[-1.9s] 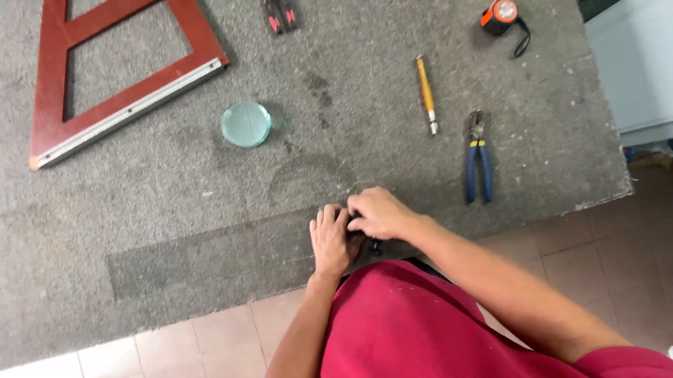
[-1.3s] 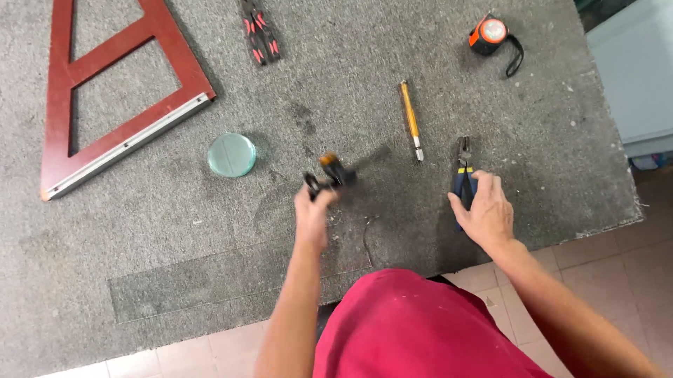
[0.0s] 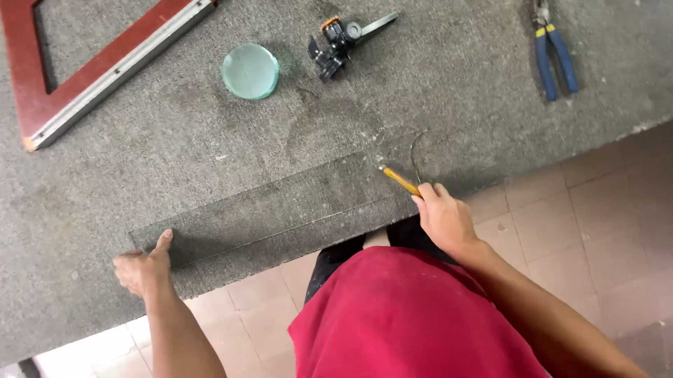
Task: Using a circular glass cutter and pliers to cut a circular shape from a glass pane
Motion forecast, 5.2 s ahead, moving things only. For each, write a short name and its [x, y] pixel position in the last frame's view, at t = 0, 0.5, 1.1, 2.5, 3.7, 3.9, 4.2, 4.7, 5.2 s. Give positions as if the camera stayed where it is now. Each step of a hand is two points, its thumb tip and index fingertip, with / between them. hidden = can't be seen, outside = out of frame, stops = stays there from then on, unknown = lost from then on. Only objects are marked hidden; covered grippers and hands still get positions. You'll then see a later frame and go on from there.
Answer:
yellow pen-style glass cutter: [404, 183] [461, 192] [476, 194] [448, 204] [517, 127] [492, 162] [440, 174] [455, 180] [469, 144]
long clear glass strip: [276, 208] [305, 196] [318, 190] [326, 191] [328, 180] [331, 172] stops
left hand: [167, 234]/[138, 256] [198, 223]/[160, 258] [214, 216]/[181, 245] [257, 194]/[224, 211] [370, 170]/[379, 173] stops
right hand: [417, 200]/[425, 199] [439, 202]/[431, 204] [452, 184]/[450, 191] [435, 188]/[444, 200] [499, 133]/[496, 145] [499, 167]/[493, 176] [446, 177]/[445, 181] [443, 198]/[447, 198] [437, 139]/[443, 164]

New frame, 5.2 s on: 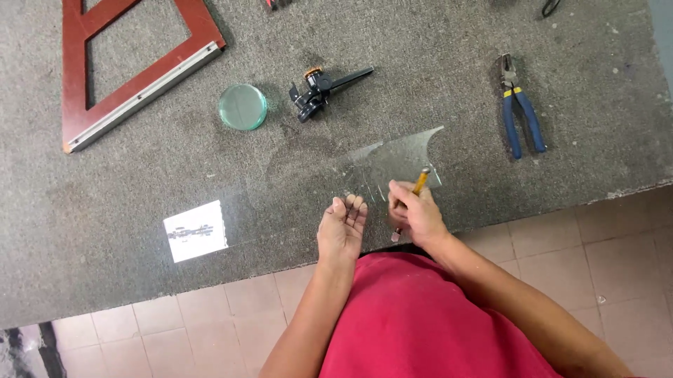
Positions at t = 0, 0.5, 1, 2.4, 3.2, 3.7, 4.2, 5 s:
yellow pen-style glass cutter: [416, 191] [448, 209] [422, 99] stops
blue-handled pliers: [516, 105] [516, 105] [516, 105] [441, 274] [453, 289] [449, 272] [457, 291] [445, 273]
long clear glass strip: [300, 200] [265, 203] stops
small clear glass piece with circular cut: [405, 166] [394, 196] [415, 197] [427, 205] [428, 207] [426, 205] [427, 208] [411, 216]
left hand: [335, 199]/[343, 201] [385, 200]/[384, 200] [408, 209]/[408, 205] [418, 221]/[397, 199] [411, 217]/[405, 218] [414, 218]/[401, 192] [424, 220]/[408, 204] [409, 219]/[397, 189]
right hand: [389, 183]/[393, 206] [434, 219]/[441, 221] [482, 128]/[526, 103] [435, 301]/[431, 295] [447, 313]/[440, 304] [447, 295]/[440, 287] [455, 311]/[453, 309] [444, 299]/[435, 289]

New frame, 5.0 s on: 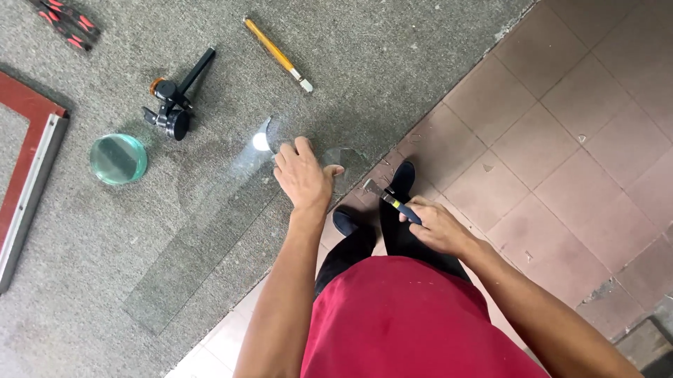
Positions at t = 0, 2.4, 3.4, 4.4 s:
black circular glass cutter with amber oil cup: [175, 102] [186, 97] [232, 179] [233, 148]
blue-handled pliers: [393, 202] hidden [367, 15] [367, 15]
small clear glass piece with circular cut: [345, 168] [117, 140] [109, 159] [109, 159]
left hand: [339, 171]/[308, 151] [104, 133]/[66, 141] [270, 187]/[236, 167] [259, 171]/[234, 162]
right hand: [412, 226]/[401, 222] [234, 85]/[246, 83] [279, 159]/[285, 155] [301, 127]/[303, 123]

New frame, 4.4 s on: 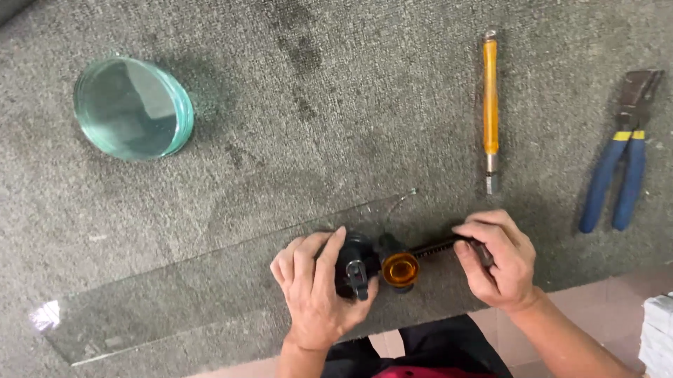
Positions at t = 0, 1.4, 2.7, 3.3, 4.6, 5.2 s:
black circular glass cutter with amber oil cup: [391, 262] [392, 294] [363, 282] [502, 328] [432, 330] [431, 291]
long clear glass strip: [226, 289] [226, 289] [211, 297] [301, 263] [294, 263] [294, 269]
left hand: [375, 272]/[341, 232] [360, 270]/[335, 244] [265, 292]/[239, 276] [291, 296]/[231, 262] [257, 280]/[197, 277] [260, 272]/[189, 279]
right hand: [461, 241]/[459, 230] [473, 273]/[481, 266] [335, 244]/[354, 245] [522, 278]/[527, 265] [329, 344]/[342, 369] [366, 259]/[393, 192]

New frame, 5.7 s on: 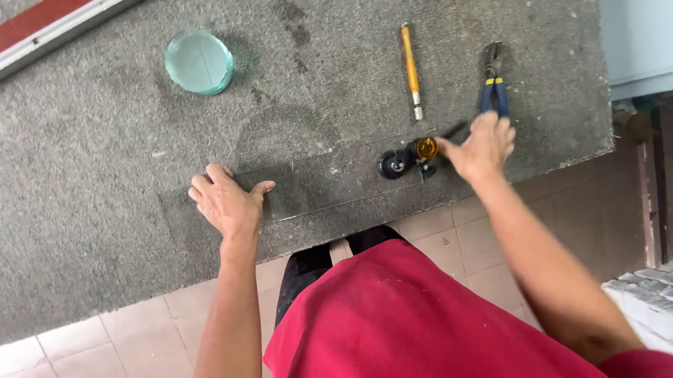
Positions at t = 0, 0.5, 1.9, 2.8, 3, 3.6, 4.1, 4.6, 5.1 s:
black circular glass cutter with amber oil cup: [416, 156] [414, 170] [368, 171] [308, 93] stops
yellow pen-style glass cutter: [411, 70] [411, 70] [428, 58] [438, 177] [456, 188] [414, 212] [411, 222] [450, 182] [452, 180]
long clear glass strip: [292, 191] [296, 187] [295, 189] [295, 189] [299, 187] [304, 185] [306, 194] stops
left hand: [269, 185]/[228, 178] [270, 185]/[230, 180] [387, 183]/[377, 173] [191, 187]/[149, 191] [200, 198]/[161, 217] [207, 199]/[167, 220] [296, 210]/[279, 218] [316, 208]/[321, 215] [327, 192]/[331, 213]
right hand: [435, 142]/[475, 128] [437, 178]/[470, 173] [431, 82]/[436, 79] [434, 190]/[436, 196] [432, 194]/[426, 199] [397, 202]/[401, 202] [395, 209]/[404, 214] [435, 176]/[430, 182] [430, 182]/[432, 178]

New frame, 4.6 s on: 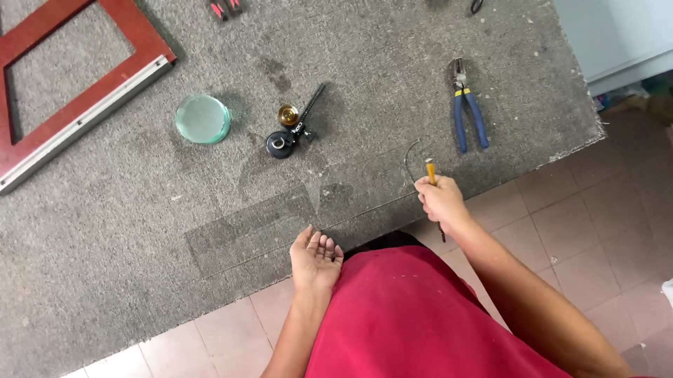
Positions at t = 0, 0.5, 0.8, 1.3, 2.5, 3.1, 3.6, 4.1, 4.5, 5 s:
yellow pen-style glass cutter: [433, 187] [432, 186] [429, 183] [386, 215] [401, 181] [444, 167] [392, 87] stops
blue-handled pliers: [466, 104] [466, 104] [466, 104] [466, 104] [466, 104] [466, 104] [466, 104] [509, 182] [448, 242] [436, 238]
long clear glass strip: [303, 210] [303, 210] [293, 207] [292, 202] [270, 216] stops
small clear glass piece with circular cut: hidden hidden hidden hidden [389, 156] [386, 204] [413, 186] [421, 180] [431, 182] [430, 180]
left hand: [311, 227]/[319, 233] [318, 210]/[329, 230] [313, 211]/[323, 225] [316, 198]/[318, 198] [314, 203]/[316, 204] [362, 216]/[364, 212] [405, 203]/[403, 202] [414, 195]/[390, 191] [423, 198]/[403, 191] [422, 196]/[400, 190]
right hand: [418, 183]/[414, 189] [412, 189]/[415, 186] [404, 179]/[404, 185] [392, 214]/[392, 221] [376, 175]/[381, 195] [449, 175]/[444, 170] [451, 127]/[482, 95] [516, 201]/[515, 199] [462, 271]/[450, 260] [444, 259]/[441, 259]

